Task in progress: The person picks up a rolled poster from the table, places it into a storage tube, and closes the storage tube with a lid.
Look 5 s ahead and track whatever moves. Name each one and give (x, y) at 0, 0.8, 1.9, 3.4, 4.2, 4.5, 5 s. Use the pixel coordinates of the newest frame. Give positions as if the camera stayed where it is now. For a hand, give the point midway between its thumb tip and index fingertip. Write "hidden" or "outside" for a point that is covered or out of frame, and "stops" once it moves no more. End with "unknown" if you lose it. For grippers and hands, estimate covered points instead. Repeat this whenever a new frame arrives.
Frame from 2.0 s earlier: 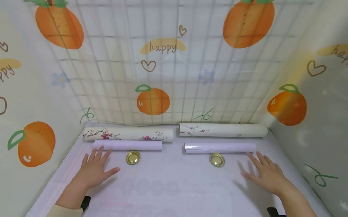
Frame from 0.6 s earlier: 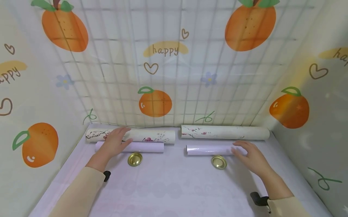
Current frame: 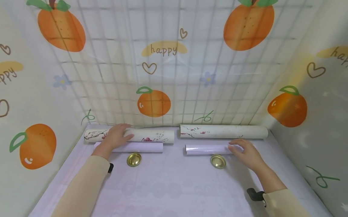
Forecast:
white floral storage tube: (129, 136) (129, 136) (129, 135) (126, 134) (123, 138) (123, 140) (125, 142)
rolled lavender poster: (220, 149) (220, 149) (221, 149) (226, 147) (228, 143) (228, 141) (225, 139)
left hand: (145, 129) (150, 131) (151, 132) (150, 132) (148, 137) (147, 139) (148, 140)
right hand: (237, 143) (234, 143) (226, 146) (230, 144) (232, 140) (232, 138) (230, 137)

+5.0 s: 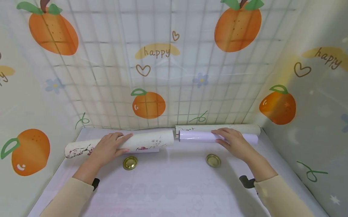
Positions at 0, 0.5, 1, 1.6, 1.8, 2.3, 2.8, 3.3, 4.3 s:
rolled lavender poster: (219, 137) (214, 138) (212, 138) (208, 139) (206, 139) (201, 139) (198, 140) (195, 139) (194, 140)
right hand: (223, 136) (219, 136) (218, 137) (213, 137) (211, 137) (207, 137) (204, 138) (202, 138) (221, 136)

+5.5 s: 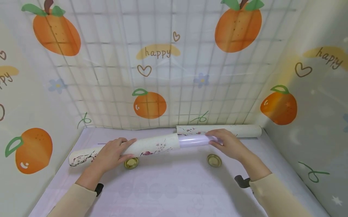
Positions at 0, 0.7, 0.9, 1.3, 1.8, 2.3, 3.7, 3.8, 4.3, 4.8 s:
right hand: (218, 137) (211, 139) (211, 138) (214, 137) (221, 135) (222, 136) (213, 138) (212, 138) (209, 139) (205, 141)

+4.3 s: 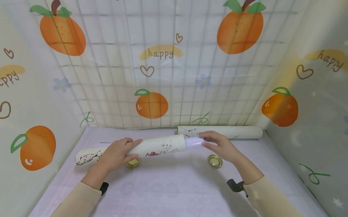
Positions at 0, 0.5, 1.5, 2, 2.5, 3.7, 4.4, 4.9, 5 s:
right hand: (210, 139) (207, 141) (200, 143) (199, 144) (203, 143) (220, 150) (221, 155) stops

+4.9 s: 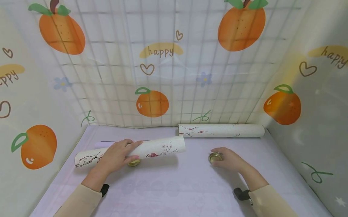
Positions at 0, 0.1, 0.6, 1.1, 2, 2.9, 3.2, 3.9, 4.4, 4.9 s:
white floral storage tube: (130, 151) (131, 151) (131, 151) (131, 152) (131, 153) (134, 153) (134, 154) (135, 155) stops
round gold lid: (215, 159) (215, 159) (216, 158) (217, 152) (208, 144) (195, 143) (193, 144) stops
right hand: (221, 155) (221, 155) (220, 157) (222, 152) (217, 143) (205, 142) (203, 142) (201, 143) stops

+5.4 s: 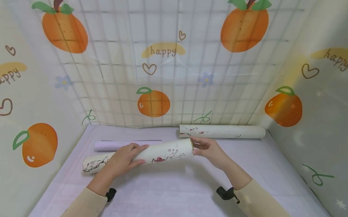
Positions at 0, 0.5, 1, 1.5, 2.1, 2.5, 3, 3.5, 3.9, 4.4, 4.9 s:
white floral storage tube: (138, 155) (136, 154) (136, 155) (135, 155) (136, 157) (136, 157) (136, 157) (136, 157) (136, 156) (134, 149) (131, 143)
left hand: (159, 152) (157, 151) (157, 151) (157, 152) (158, 153) (158, 153) (159, 154) (159, 154) (159, 153) (158, 147) (155, 140)

